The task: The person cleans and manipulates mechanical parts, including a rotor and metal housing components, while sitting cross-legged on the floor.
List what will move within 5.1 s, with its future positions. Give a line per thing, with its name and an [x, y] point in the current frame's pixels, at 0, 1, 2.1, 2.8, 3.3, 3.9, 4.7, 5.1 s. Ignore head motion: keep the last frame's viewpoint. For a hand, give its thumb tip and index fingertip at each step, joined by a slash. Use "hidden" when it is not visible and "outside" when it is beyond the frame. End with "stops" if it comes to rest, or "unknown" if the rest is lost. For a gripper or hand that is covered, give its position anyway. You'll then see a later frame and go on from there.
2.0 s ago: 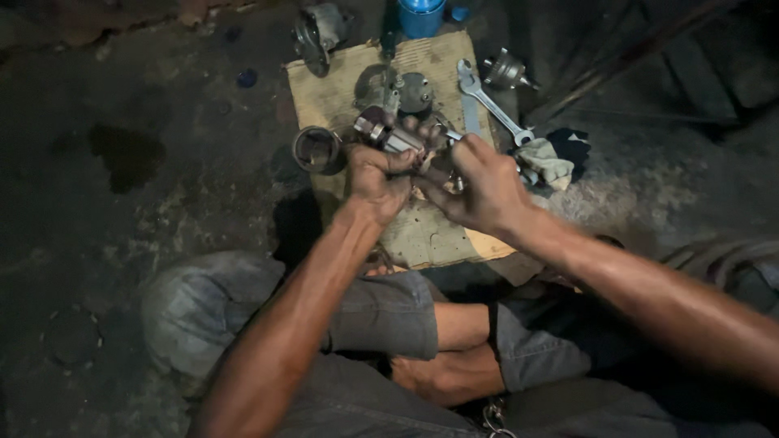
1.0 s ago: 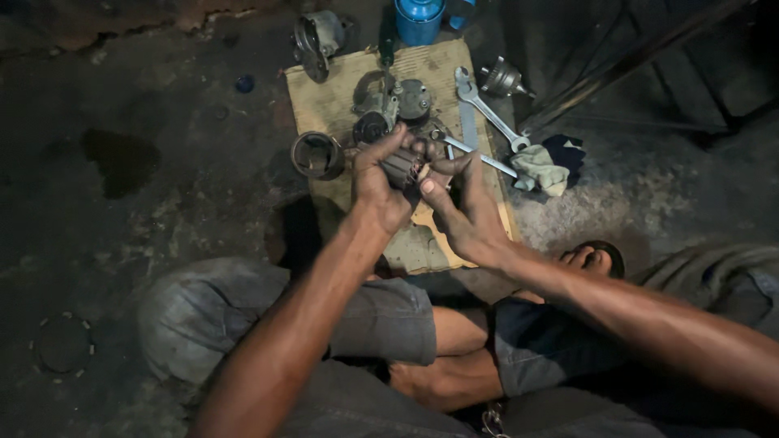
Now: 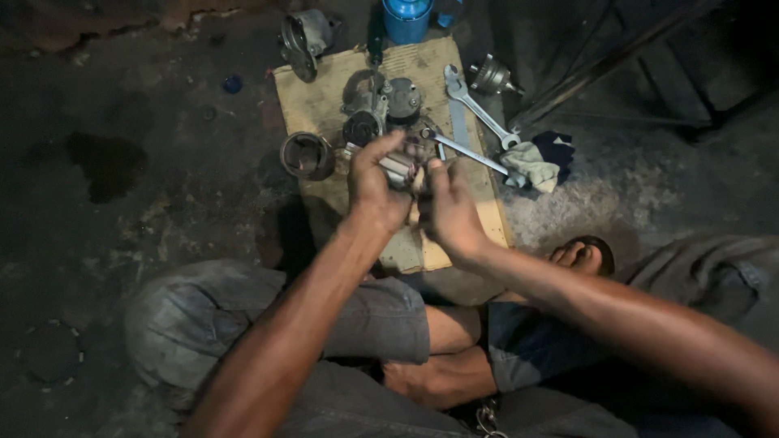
right hand: [438, 169]/[441, 165] [442, 161]/[439, 173] [417, 190]/[434, 171] [436, 158]/[436, 174] [420, 169]/[433, 168] [417, 176]/[433, 165] [414, 188]/[436, 170] [437, 162]/[443, 168]

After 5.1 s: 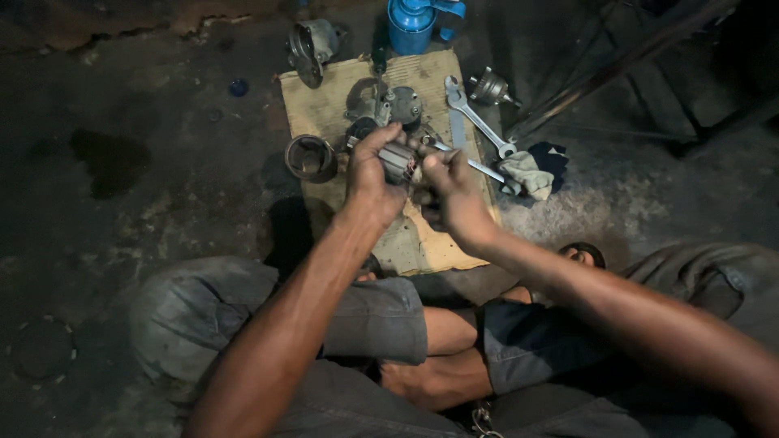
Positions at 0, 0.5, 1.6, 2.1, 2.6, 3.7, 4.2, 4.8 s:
right hand: [431, 163]/[437, 169] [435, 155]/[438, 163] [418, 184]/[428, 151] [414, 188]/[426, 155] [418, 182]/[437, 159] [412, 187]/[431, 161] [419, 179]/[439, 167] [411, 183]/[429, 164]

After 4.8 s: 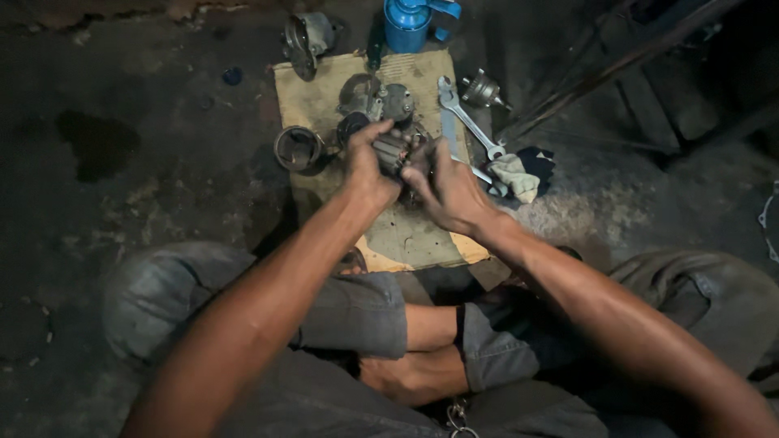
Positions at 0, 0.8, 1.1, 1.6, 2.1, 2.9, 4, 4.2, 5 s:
small dark piece of sandpaper: hidden [427, 169] [438, 167] [457, 164] [474, 161] hidden [453, 158] [452, 162] [478, 158]
left hand: [388, 121]/[392, 128] [400, 129]/[409, 136] [397, 121]/[406, 128] [395, 124]/[403, 129] [381, 123]/[390, 128] [390, 129]/[395, 133] [387, 139]/[392, 141] [390, 136]/[390, 137] [380, 129]/[385, 128]
right hand: [410, 173]/[428, 156] [434, 148]/[432, 152] [429, 162]/[438, 156] [425, 167]/[436, 162] [476, 118]/[458, 153] [429, 185]/[402, 169] [442, 189]/[430, 173] [446, 189]/[424, 176] [449, 151]/[446, 150]

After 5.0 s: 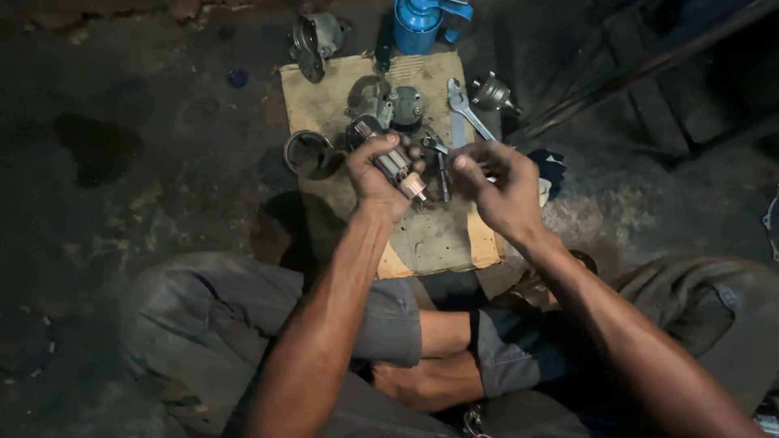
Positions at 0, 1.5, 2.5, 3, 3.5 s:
metal rotor with copper end: [388, 158] [409, 171] [393, 154] [396, 156] [399, 159]
small dark piece of sandpaper: [491, 170] hidden [454, 175] hidden hidden
left hand: [389, 140]/[393, 139] [423, 158]/[414, 142] [380, 122]/[392, 124] [407, 125]/[393, 132] [407, 124]/[393, 131]
right hand: [461, 163]/[457, 162] [440, 156]/[432, 159] [465, 150]/[460, 164] [437, 167]/[442, 168] [437, 165]/[441, 170]

